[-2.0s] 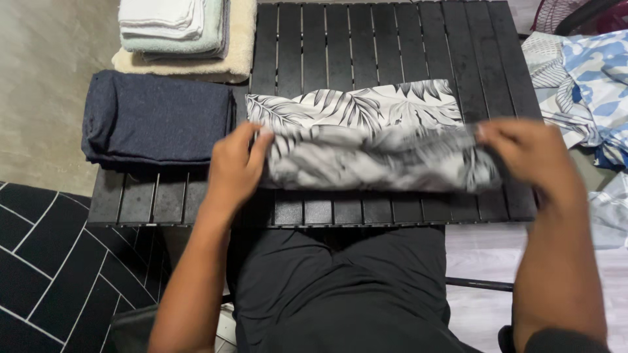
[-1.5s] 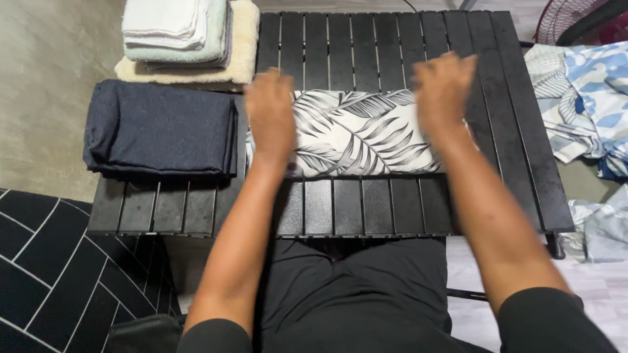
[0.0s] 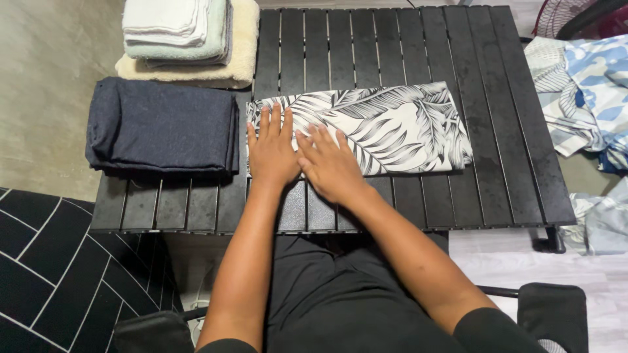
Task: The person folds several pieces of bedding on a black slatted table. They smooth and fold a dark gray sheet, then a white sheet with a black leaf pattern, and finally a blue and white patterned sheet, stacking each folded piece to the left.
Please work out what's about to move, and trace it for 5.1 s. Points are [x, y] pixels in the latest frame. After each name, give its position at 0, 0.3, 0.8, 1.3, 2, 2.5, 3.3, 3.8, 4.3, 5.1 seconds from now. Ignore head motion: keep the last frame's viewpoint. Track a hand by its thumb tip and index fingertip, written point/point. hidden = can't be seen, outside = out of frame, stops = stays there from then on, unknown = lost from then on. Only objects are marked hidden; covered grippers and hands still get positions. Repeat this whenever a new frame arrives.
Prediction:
white sheet with black leaf pattern: [358, 132] [356, 133] [354, 133] [357, 132] [356, 131] [360, 133] [359, 132] [359, 133] [362, 147] [357, 133]
left hand: [310, 138]/[286, 107] [310, 141]/[284, 109] [348, 130]/[350, 105] [316, 108]/[299, 83] [299, 132]/[271, 106] [305, 140]/[273, 111] [304, 140]/[273, 110] [300, 128]/[274, 109] [289, 139]/[281, 114] [301, 146]/[295, 140]
right hand: [307, 162]/[308, 134] [389, 135]/[395, 109] [389, 133]/[388, 109] [377, 129]/[383, 102] [377, 129]/[386, 101] [380, 113]/[389, 84] [440, 125]/[452, 103] [426, 118]/[428, 97] [427, 126]/[417, 108] [395, 146]/[398, 137]

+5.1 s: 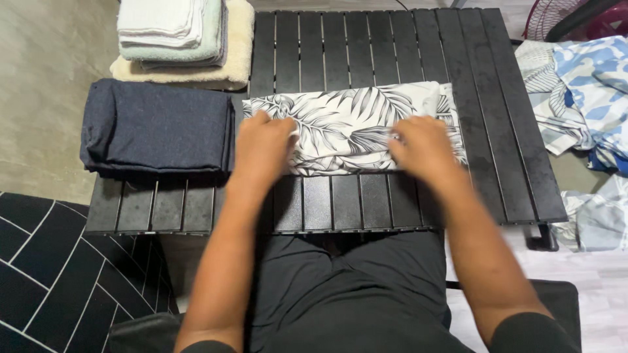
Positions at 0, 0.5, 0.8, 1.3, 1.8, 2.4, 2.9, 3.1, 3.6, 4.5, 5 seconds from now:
white sheet with black leaf pattern: [353, 130] [354, 126] [355, 127] [351, 125] [363, 118] [375, 113] [361, 143] [360, 141] [348, 119] [341, 137] [345, 143]
left hand: [297, 143]/[291, 137] [312, 151]/[287, 110] [313, 152]/[289, 111] [311, 152]/[284, 110] [325, 166]/[306, 157] [319, 178]/[325, 169] [339, 204]/[344, 174] [335, 198]/[344, 181] [325, 135]/[306, 121] [356, 174]/[320, 125] [323, 149]/[306, 117]
right hand: [391, 143]/[394, 135] [426, 127]/[447, 102] [341, 137]/[343, 107] [421, 104]/[435, 81] [372, 151]/[363, 127] [397, 180]/[365, 163] [399, 191]/[391, 175] [402, 171]/[392, 155] [378, 100]/[386, 91] [350, 132]/[349, 104] [382, 139]/[406, 120]

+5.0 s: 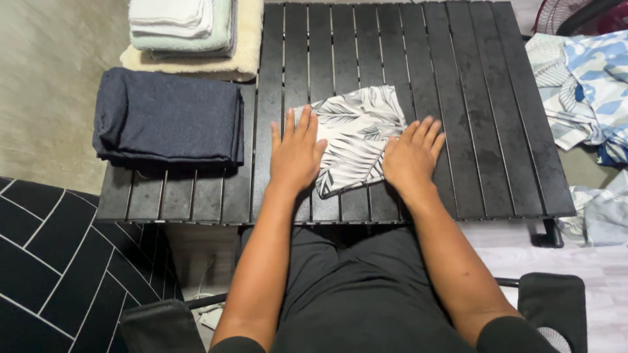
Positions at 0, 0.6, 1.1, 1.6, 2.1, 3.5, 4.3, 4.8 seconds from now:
left hand: [329, 146]/[313, 113] [332, 150]/[312, 115] [331, 152]/[311, 116] [312, 123]/[307, 115] [306, 162]/[315, 153] [346, 146]/[333, 115] [372, 153]/[364, 123] [321, 145]/[306, 117]
right hand: [389, 137]/[413, 118] [375, 100]/[383, 73] [373, 116]/[380, 91] [389, 127]/[390, 111] [434, 152]/[412, 142] [379, 134]/[391, 107] [381, 143]/[387, 118] [344, 146]/[345, 120]

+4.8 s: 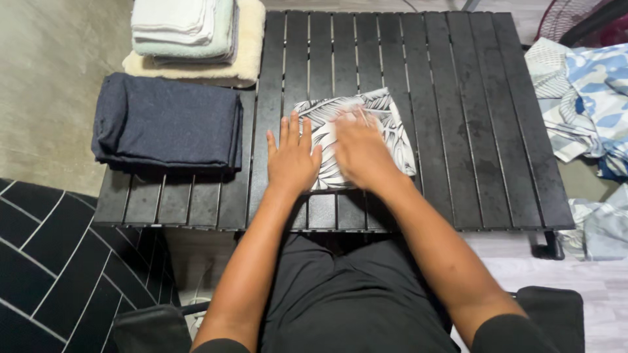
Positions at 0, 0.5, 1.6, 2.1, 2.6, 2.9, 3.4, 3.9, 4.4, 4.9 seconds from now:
white sheet with black leaf pattern: [351, 140] [352, 141] [183, 126] [189, 127] [179, 122] stops
blue and white patterned sheet: [601, 93] [601, 93] [601, 93] [601, 93] [601, 93] [601, 93] [601, 93] [625, 75] [460, 32] [395, 84]
left hand: [319, 148]/[304, 120] [320, 153]/[297, 130] [153, 116]/[136, 87] [200, 111]/[177, 86] [299, 124]/[298, 98] [328, 142]/[317, 115] [357, 148]/[344, 119] [359, 146]/[345, 117] [352, 141]/[327, 97] [365, 158]/[361, 142]
right hand: [342, 148]/[343, 123] [386, 120]/[409, 109] [211, 147]/[205, 105] [218, 161]/[212, 125] [290, 169]/[292, 138] [365, 143]/[379, 113] [517, 110]/[528, 104] [616, 108]/[619, 119] [370, 119]/[367, 117] [392, 144]/[384, 132]

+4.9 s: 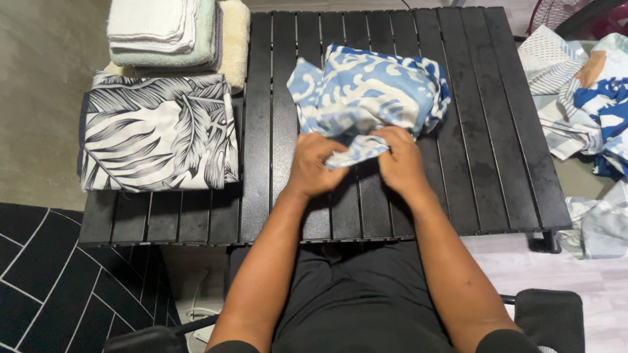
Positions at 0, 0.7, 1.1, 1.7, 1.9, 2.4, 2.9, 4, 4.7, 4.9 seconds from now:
blue and white patterned sheet: [371, 100] [357, 130] [361, 164] [378, 125] [359, 90] [353, 99] [360, 111] [388, 133] [403, 142] [408, 130]
left hand: [353, 164]/[348, 147] [314, 147]/[309, 121] [309, 158]/[307, 118] [288, 127]/[286, 128] [256, 57]/[248, 48] [316, 195]/[316, 168] [309, 167]/[300, 150] [294, 228]/[312, 197] [308, 201]/[321, 142] [325, 95]/[320, 93]
right hand: [381, 148]/[372, 135] [354, 150]/[371, 141] [365, 127]/[365, 89] [494, 47]/[498, 43] [529, 14]/[518, 5] [509, 79]/[513, 74] [394, 141]/[390, 123] [419, 202]/[419, 192] [473, 221]/[444, 181] [496, 189]/[471, 123]

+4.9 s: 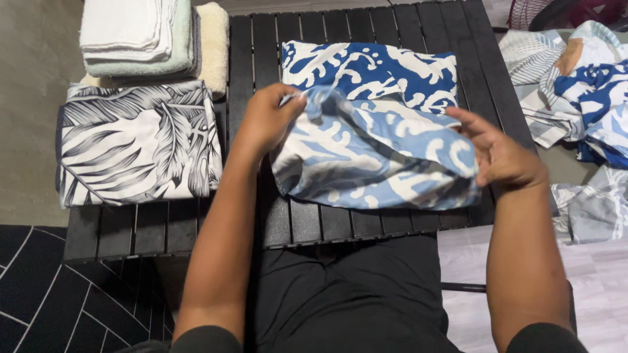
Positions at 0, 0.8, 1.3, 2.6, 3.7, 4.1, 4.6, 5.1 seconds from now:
blue and white patterned sheet: [373, 127] [373, 112] [358, 136] [344, 140] [351, 143] [343, 136] stops
left hand: [302, 97]/[297, 95] [307, 162]/[282, 108] [274, 196]/[269, 147] [258, 185]/[238, 156] [294, 105]/[279, 80] [289, 99]/[271, 75] [297, 106]/[277, 81] [304, 141]/[288, 116]
right hand: [478, 178]/[449, 115] [433, 112]/[469, 80] [399, 104]/[408, 81] [328, 103]/[326, 77] [431, 72]/[434, 76] [433, 62]/[434, 50] [395, 99]/[411, 75] [386, 130]/[396, 103]

